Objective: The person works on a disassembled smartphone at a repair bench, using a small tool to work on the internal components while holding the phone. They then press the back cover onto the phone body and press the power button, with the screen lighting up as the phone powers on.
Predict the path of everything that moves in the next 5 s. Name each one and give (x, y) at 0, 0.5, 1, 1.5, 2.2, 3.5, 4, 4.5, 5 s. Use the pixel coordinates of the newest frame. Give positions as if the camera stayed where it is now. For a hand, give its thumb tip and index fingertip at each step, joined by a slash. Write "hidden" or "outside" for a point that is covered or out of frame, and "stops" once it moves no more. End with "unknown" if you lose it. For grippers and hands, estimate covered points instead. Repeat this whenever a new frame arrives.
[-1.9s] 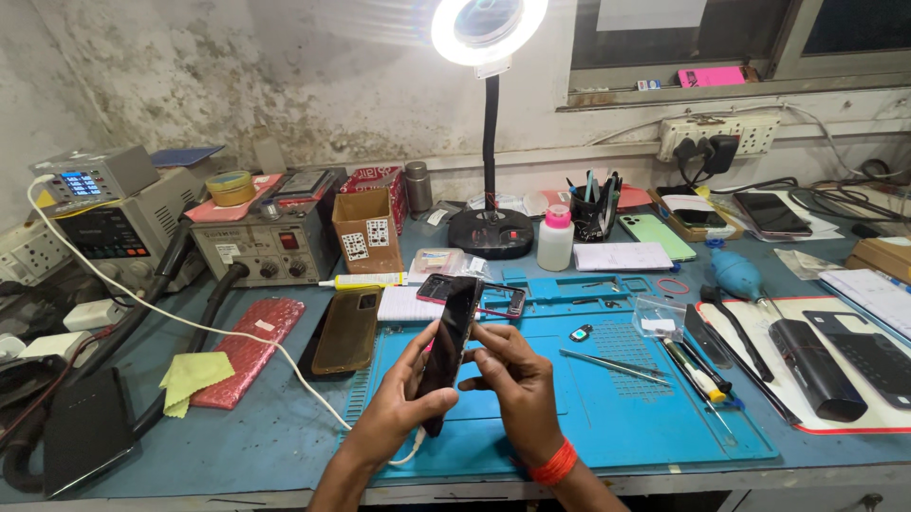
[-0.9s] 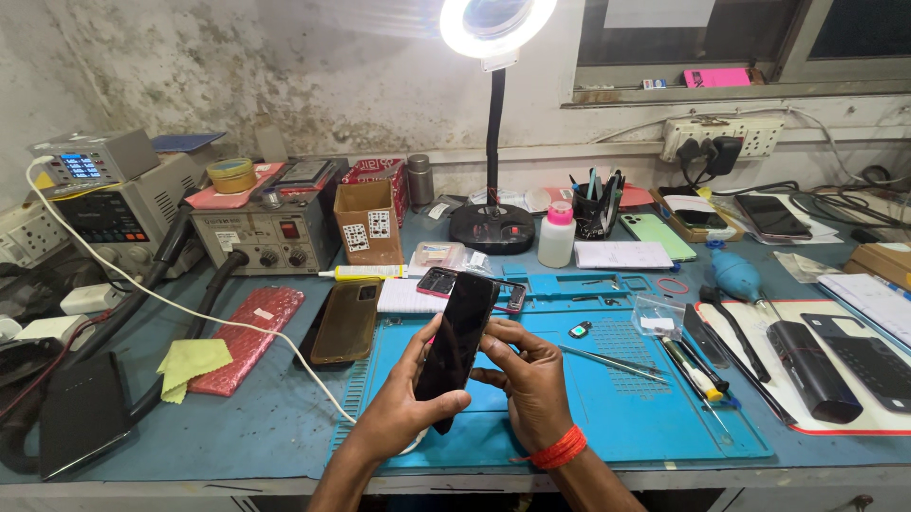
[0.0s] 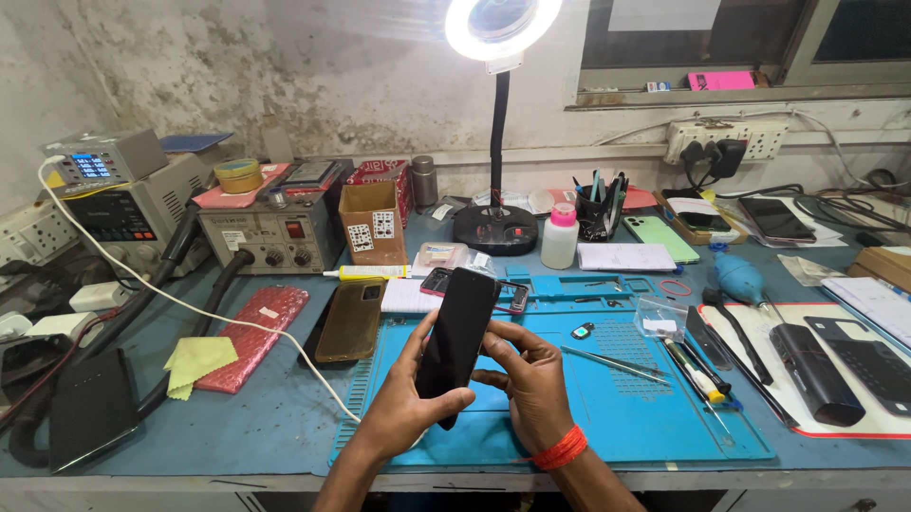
black smartphone with white charging cable attached: (455, 346) (455, 344) (456, 342) (462, 342) (465, 341) (479, 339) (472, 345) stops
left hand: (471, 397)/(439, 310) (472, 397)/(438, 306) (475, 395)/(439, 306) (450, 361)/(433, 313) (425, 345)/(436, 324) (439, 343)/(449, 322) (430, 349)/(440, 328) stops

